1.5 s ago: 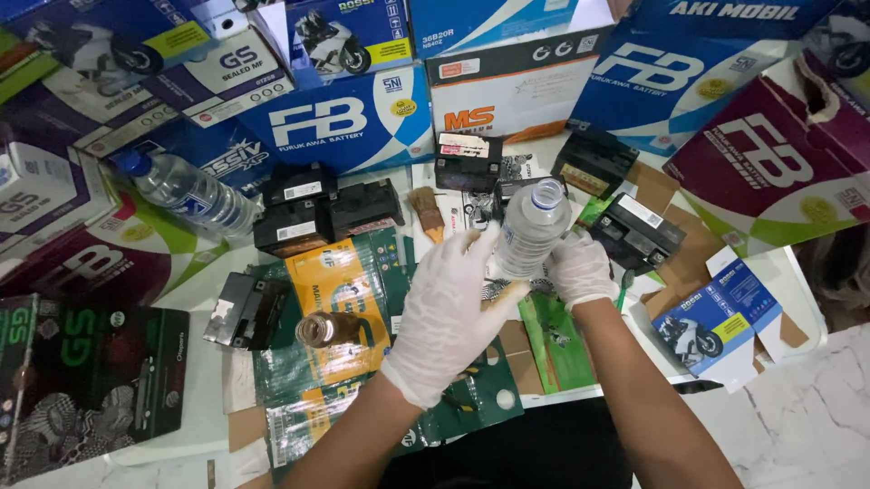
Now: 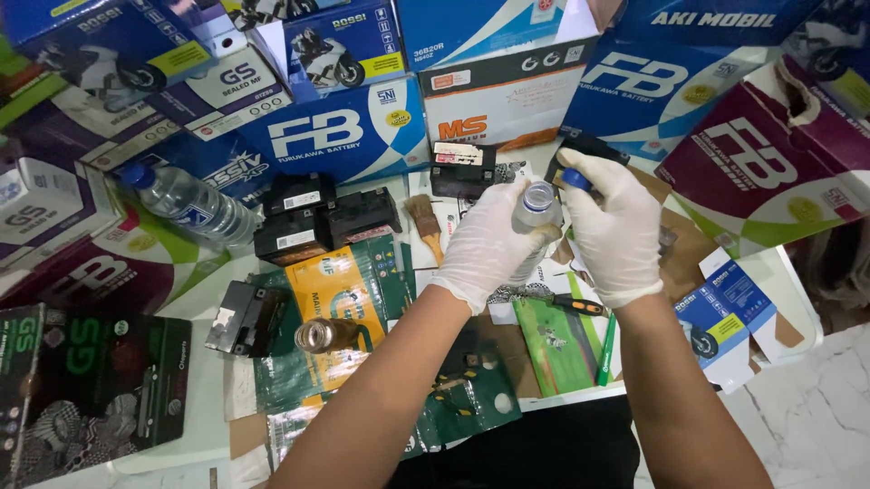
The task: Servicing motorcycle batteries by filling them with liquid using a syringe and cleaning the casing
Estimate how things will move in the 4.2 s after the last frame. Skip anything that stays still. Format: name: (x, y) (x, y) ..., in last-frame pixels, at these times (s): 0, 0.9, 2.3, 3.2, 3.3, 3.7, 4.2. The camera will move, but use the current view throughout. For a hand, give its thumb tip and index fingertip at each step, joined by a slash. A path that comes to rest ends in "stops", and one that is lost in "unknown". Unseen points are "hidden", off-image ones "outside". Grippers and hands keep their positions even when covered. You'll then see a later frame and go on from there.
clear plastic water bottle: (536, 220) (524, 217) (518, 231) (506, 245) (506, 247) (498, 238) (498, 238)
blue bottle cap: (575, 178) (536, 192) (536, 198) (533, 197) (535, 199) (532, 199) (527, 199)
left hand: (557, 236)/(531, 178) (544, 229)/(532, 188) (536, 221)/(518, 197) (470, 298)/(455, 275) (469, 298)/(453, 275) (465, 302)/(446, 276) (448, 339)/(403, 283)
right hand: (568, 188)/(562, 152) (525, 209)/(524, 166) (516, 197)/(553, 182) (519, 212)/(535, 180) (518, 211)/(533, 181) (453, 213)/(468, 151) (373, 241)/(348, 190)

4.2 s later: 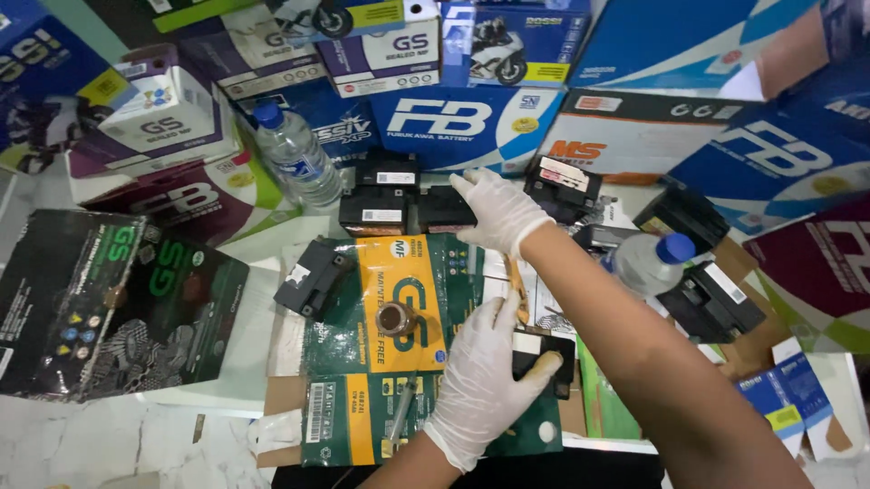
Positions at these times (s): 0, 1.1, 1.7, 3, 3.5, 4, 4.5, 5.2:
black motorcycle battery: (449, 209) (459, 184) (534, 339) (528, 336) (526, 336) (529, 338) (532, 341) (536, 344)
green toothbrush: hidden hidden hidden (672, 368) (702, 372) (527, 346) (490, 346) (512, 360)
left hand: (554, 359)/(517, 290) (555, 351)/(511, 278) (438, 345)/(450, 292) (516, 346)/(509, 287) (541, 394)/(514, 290) (536, 402)/(527, 283) (525, 389)/(526, 294) (542, 408)/(527, 289)
right hand: (466, 235)/(456, 178) (457, 216)/(470, 165) (550, 391)/(551, 282) (646, 390)/(683, 373) (699, 414)/(712, 388) (565, 434)/(567, 390) (532, 434)/(527, 391) (565, 438)/(568, 431)

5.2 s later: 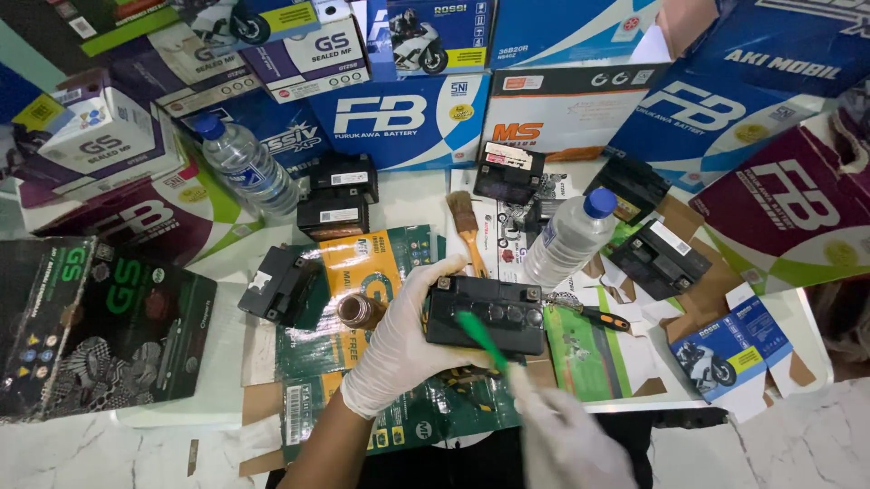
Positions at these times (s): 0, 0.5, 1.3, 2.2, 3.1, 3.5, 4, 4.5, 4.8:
green toothbrush: (483, 341) (448, 344) (537, 353) (464, 345) (507, 334) (443, 337) (460, 336) (462, 308) (507, 312)
right hand: (531, 404)/(539, 399) (495, 421)/(479, 375) (580, 442)/(567, 391) (505, 418)/(493, 376) (548, 413)/(530, 363) (491, 417)/(473, 369) (506, 411)/(491, 368) (506, 396)/(491, 338) (547, 393)/(537, 344)

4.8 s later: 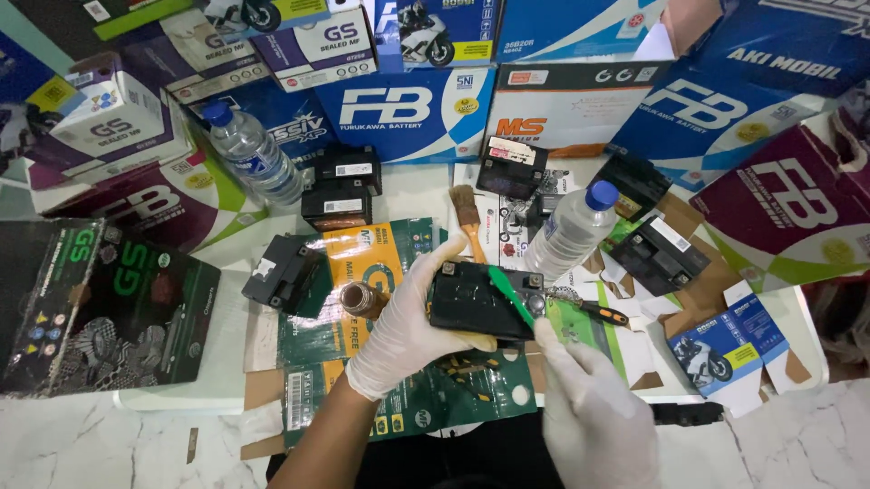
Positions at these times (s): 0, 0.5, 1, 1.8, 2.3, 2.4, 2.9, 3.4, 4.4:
green toothbrush: (513, 299) (461, 336) (543, 334) (541, 348) (450, 337) (464, 342) (439, 334) (575, 345) (565, 316)
right hand: (550, 379)/(541, 331) (515, 415)/(494, 367) (578, 407)/(566, 377) (572, 421)/(563, 390) (500, 415)/(480, 370) (513, 417)/(495, 374) (490, 407)/(470, 365) (602, 424)/(603, 389) (591, 385)/(592, 349)

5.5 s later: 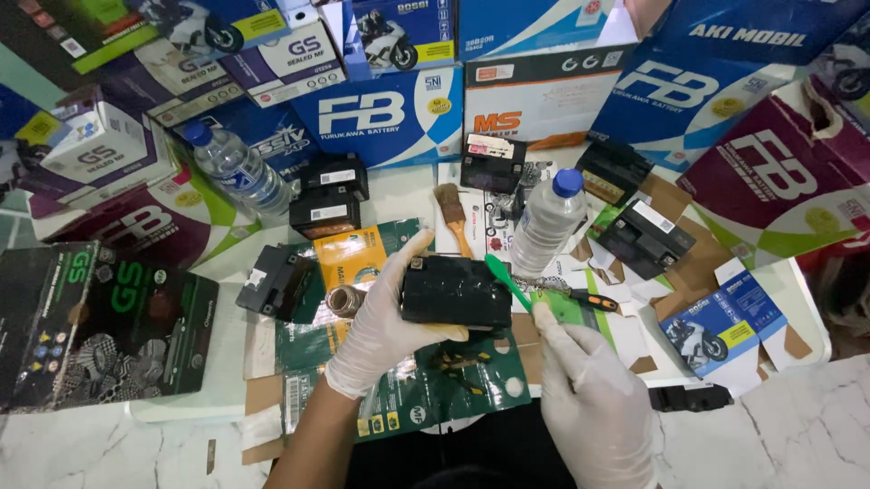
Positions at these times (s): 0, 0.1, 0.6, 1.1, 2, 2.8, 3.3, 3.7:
green toothbrush: (511, 284) (485, 287) (465, 284) (469, 274) (590, 324) (560, 317) stops
metal tool with black and orange handle: (579, 296) (579, 296) (579, 296) (579, 296) (579, 296) (575, 296) (578, 293) (626, 318)
left hand: (462, 345)/(426, 233) (460, 345)/(428, 233) (463, 349)/(430, 236) (462, 353)/(427, 237) (462, 349)/(426, 237) (474, 348)/(431, 253) (476, 346)/(435, 255) (478, 347)/(431, 247)
right hand: (549, 354)/(539, 311) (527, 354)/(519, 308) (515, 350)/(498, 304) (516, 334)/(505, 290) (599, 356)/(606, 324) (587, 315)/(583, 294) (587, 306)/(584, 286) (636, 332)/(637, 311)

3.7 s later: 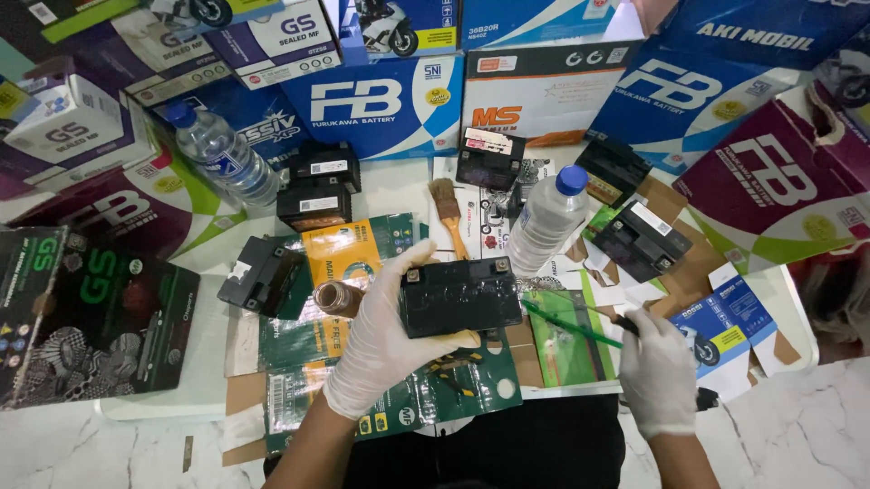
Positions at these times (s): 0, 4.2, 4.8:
black motorcycle battery: (459, 296) (479, 298) (480, 298)
left hand: (473, 349)/(428, 244) (501, 344)/(487, 242) (505, 341)/(494, 241)

